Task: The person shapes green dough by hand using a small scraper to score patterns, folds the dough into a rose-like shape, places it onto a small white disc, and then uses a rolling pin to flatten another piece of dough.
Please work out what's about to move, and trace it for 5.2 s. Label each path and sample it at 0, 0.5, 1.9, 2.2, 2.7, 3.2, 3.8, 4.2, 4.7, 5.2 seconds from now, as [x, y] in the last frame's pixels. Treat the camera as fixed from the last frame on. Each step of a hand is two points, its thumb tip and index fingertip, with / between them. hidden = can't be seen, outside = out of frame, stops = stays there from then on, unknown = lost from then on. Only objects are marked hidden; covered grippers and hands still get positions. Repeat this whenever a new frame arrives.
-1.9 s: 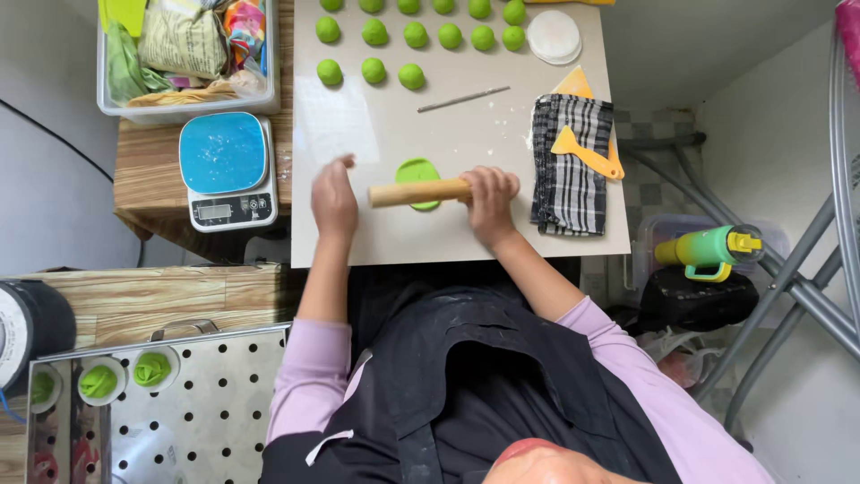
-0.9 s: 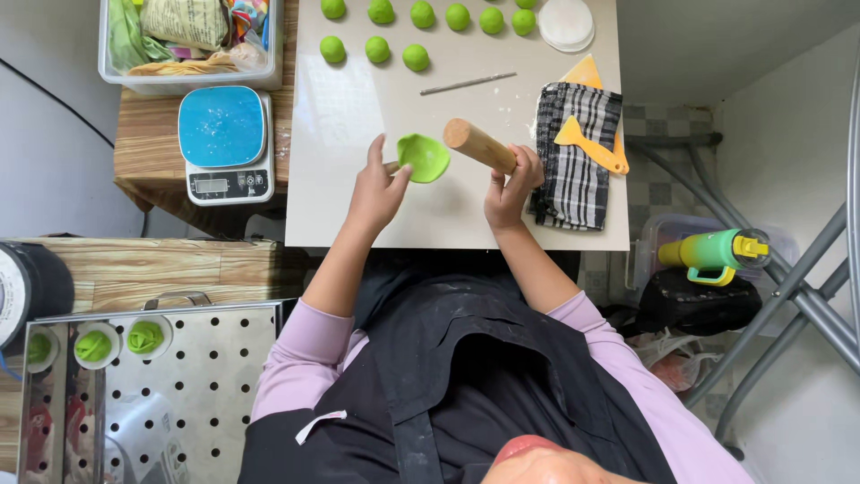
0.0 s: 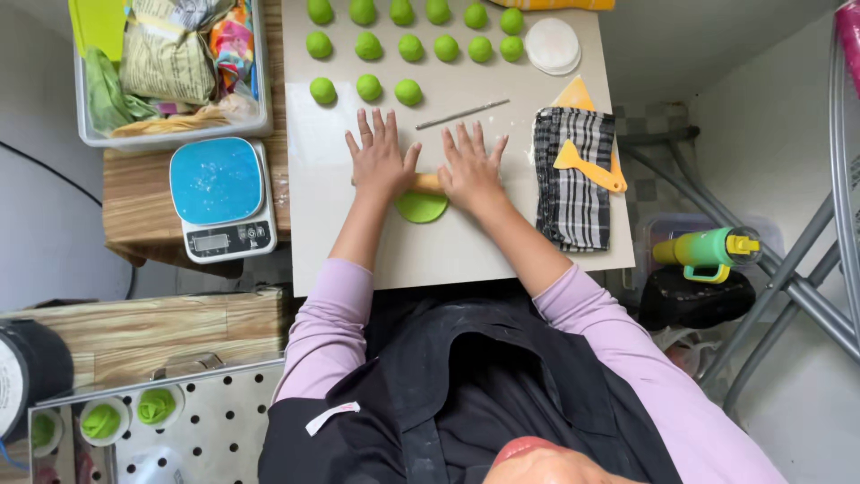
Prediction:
wooden rolling pin: [429, 183] [423, 206] [450, 191] [517, 178] [529, 178] [468, 192] [435, 205] [425, 182] [452, 222] [490, 194]
flattened green dough: [422, 200] [422, 200] [422, 200] [428, 198] [440, 208] [432, 210] [432, 210] [432, 210] [432, 210] [441, 213]
left hand: [421, 144]/[391, 114] [413, 193]/[387, 161] [348, 154]/[352, 144] [423, 181]/[419, 174] [447, 193]/[440, 192] [376, 228]/[346, 203] [424, 207]/[399, 175] [404, 167]/[374, 135] [376, 171]/[387, 165] [434, 196]/[434, 194]
right hand: [441, 168]/[444, 132] [430, 214]/[443, 174] [470, 200]/[479, 184] [508, 196]/[528, 177] [513, 199]/[532, 178] [482, 205]/[494, 188] [435, 193]/[431, 164] [418, 158]/[419, 121] [462, 223]/[461, 209] [499, 208]/[518, 186]

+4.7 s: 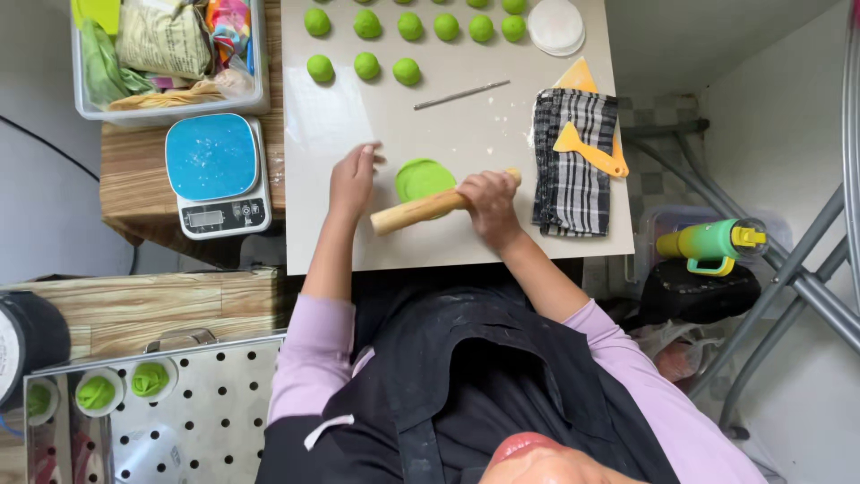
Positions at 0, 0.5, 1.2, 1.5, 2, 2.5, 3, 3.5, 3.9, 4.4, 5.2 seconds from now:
wooden rolling pin: [446, 202] [484, 171] [495, 159] [495, 158] [492, 154] [487, 155] [472, 162] [433, 185] [416, 146] [423, 172] [494, 158]
flattened green dough: [426, 184] [436, 193] [419, 180] [419, 180] [411, 176] [394, 180] [425, 179] [413, 170] [413, 170] [413, 170] [424, 175]
left hand: [370, 148]/[381, 143] [429, 176]/[429, 173] [362, 173]/[311, 157] [374, 159]/[347, 133] [480, 223]/[445, 174] [457, 159]/[429, 121] [441, 188]/[414, 154] [405, 166]/[371, 134] [388, 93]/[353, 64] [393, 146]/[366, 122] [415, 159]/[417, 148]
right hand: [456, 203]/[456, 188] [493, 186]/[513, 164] [502, 180]/[519, 159] [501, 180]/[519, 157] [499, 180]/[516, 155] [496, 179]/[514, 156] [484, 183]/[500, 158] [435, 195]/[438, 164] [424, 115]/[428, 77] [423, 175]/[433, 130] [505, 165]/[522, 156]

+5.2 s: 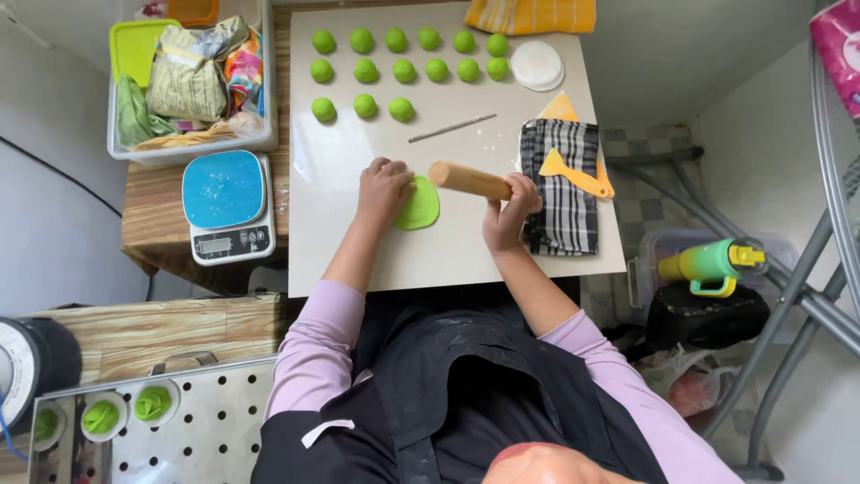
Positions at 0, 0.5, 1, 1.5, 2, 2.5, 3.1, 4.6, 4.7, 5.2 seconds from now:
wooden rolling pin: [478, 183] [490, 177] [465, 184] [426, 208] [416, 172] [429, 212] [476, 181] [496, 165] [493, 167] [474, 188]
left hand: [408, 188]/[410, 178] [419, 196]/[421, 190] [372, 207]/[347, 186] [410, 192]/[381, 162] [387, 126]/[352, 103] [412, 218]/[384, 190] [422, 189]/[419, 181] [367, 212]/[348, 188] [396, 213]/[379, 185] [474, 235]/[451, 195]
right hand: [489, 189]/[504, 180] [493, 190]/[514, 176] [472, 194]/[488, 178] [428, 208]/[432, 175] [417, 142]/[420, 104] [440, 221]/[436, 195] [490, 201]/[506, 183] [503, 196]/[518, 173] [500, 197]/[516, 174] [486, 205]/[500, 184]

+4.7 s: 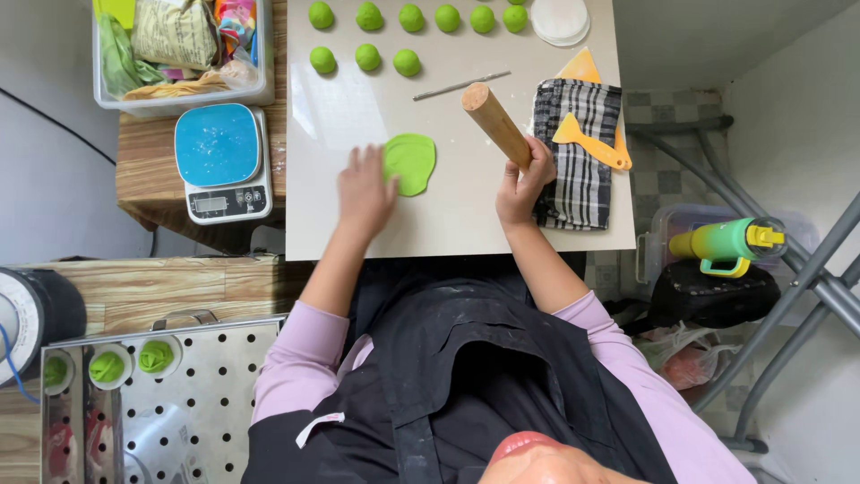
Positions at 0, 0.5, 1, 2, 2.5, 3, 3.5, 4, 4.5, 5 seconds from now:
wooden rolling pin: [503, 130] [481, 153] [518, 134] [512, 129] [508, 126] [488, 132] [405, 176] [395, 136] [397, 141] [404, 175]
flattened green dough: [408, 164] [408, 164] [408, 164] [401, 157] [409, 161] [388, 161] [395, 159] stops
left hand: [396, 177]/[380, 146] [479, 203]/[457, 159] [529, 158]/[537, 128] [459, 206]/[422, 164] [435, 185]/[390, 153] [460, 174]/[428, 134] [362, 158]/[344, 130] [353, 93]/[325, 64] [353, 103]/[324, 73] [391, 201]/[369, 180]
right hand: [509, 164]/[528, 139] [492, 172]/[510, 149] [518, 161]/[539, 137] [513, 164]/[534, 137] [510, 162]/[531, 135] [495, 166]/[513, 137] [417, 185]/[415, 159] [405, 107]/[411, 59] [402, 116]/[416, 69] [421, 177]/[416, 151]

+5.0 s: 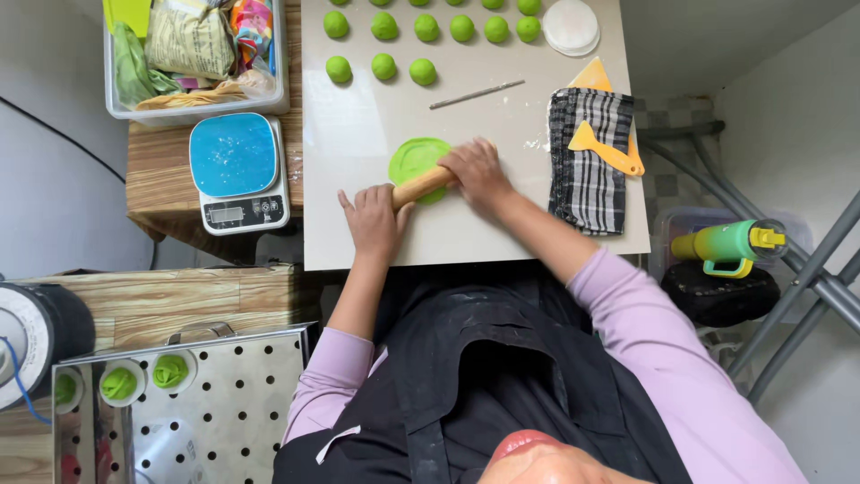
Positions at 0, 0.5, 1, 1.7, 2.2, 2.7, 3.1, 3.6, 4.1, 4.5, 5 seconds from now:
wooden rolling pin: [425, 183] [417, 161] [437, 170] [481, 133] [476, 121] [483, 127] [483, 127] [483, 127] [483, 127] [484, 127] [469, 136]
flattened green dough: [419, 165] [419, 165] [419, 165] [419, 165] [429, 169] [426, 177] [441, 154] [442, 186] [443, 193] [426, 185] [423, 181]
left hand: [412, 209]/[390, 188] [424, 203]/[381, 178] [471, 225]/[427, 186] [397, 150]/[384, 137] [406, 143]/[404, 147] [405, 148]/[408, 150] [429, 165]/[428, 160] [423, 167]/[412, 152] [430, 173]/[435, 157] [402, 191]/[381, 162] [435, 208]/[401, 173]
right hand: [442, 185]/[437, 159] [369, 144]/[353, 118] [415, 159]/[395, 131] [480, 157]/[504, 129] [470, 134]/[499, 117] [423, 152]/[422, 156] [441, 173]/[446, 159] [462, 184]/[468, 163] [457, 181]/[460, 173] [458, 136]/[459, 114] [473, 149]/[485, 126]

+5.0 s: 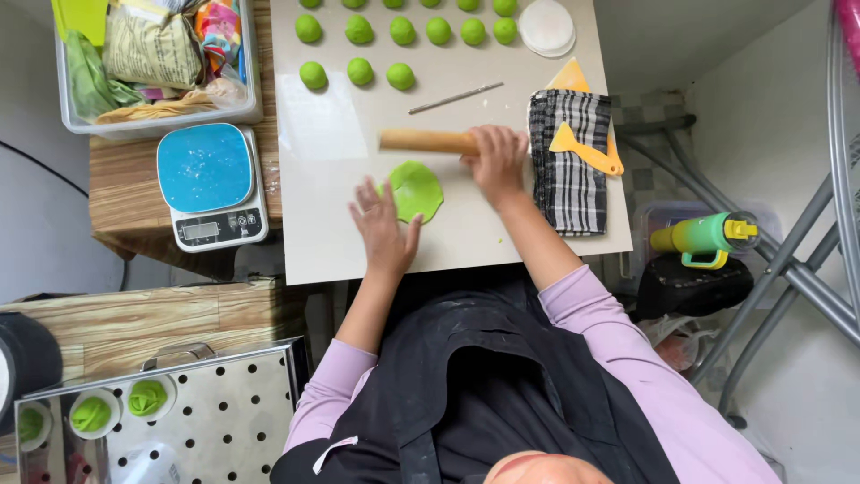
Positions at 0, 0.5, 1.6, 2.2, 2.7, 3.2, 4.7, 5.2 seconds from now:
wooden rolling pin: [453, 141] [413, 193] [423, 196] [420, 207] [432, 200] [423, 137] [416, 116] [416, 116]
flattened green dough: [413, 192] [413, 192] [422, 189] [403, 188] [369, 183] [412, 185] [413, 200] [393, 188]
left hand: [422, 216]/[386, 183] [401, 204]/[362, 174] [416, 182]/[393, 198] [387, 164]/[381, 168] [344, 163]/[349, 167] [400, 174]/[384, 173] [394, 190]/[401, 177] [376, 203]/[361, 183]
right hand: [458, 155]/[469, 132] [417, 192]/[411, 153] [433, 207]/[445, 155] [439, 197]/[454, 177] [455, 186]/[474, 176] [439, 150]/[455, 130] [493, 153]/[527, 121] [446, 179]/[467, 132]

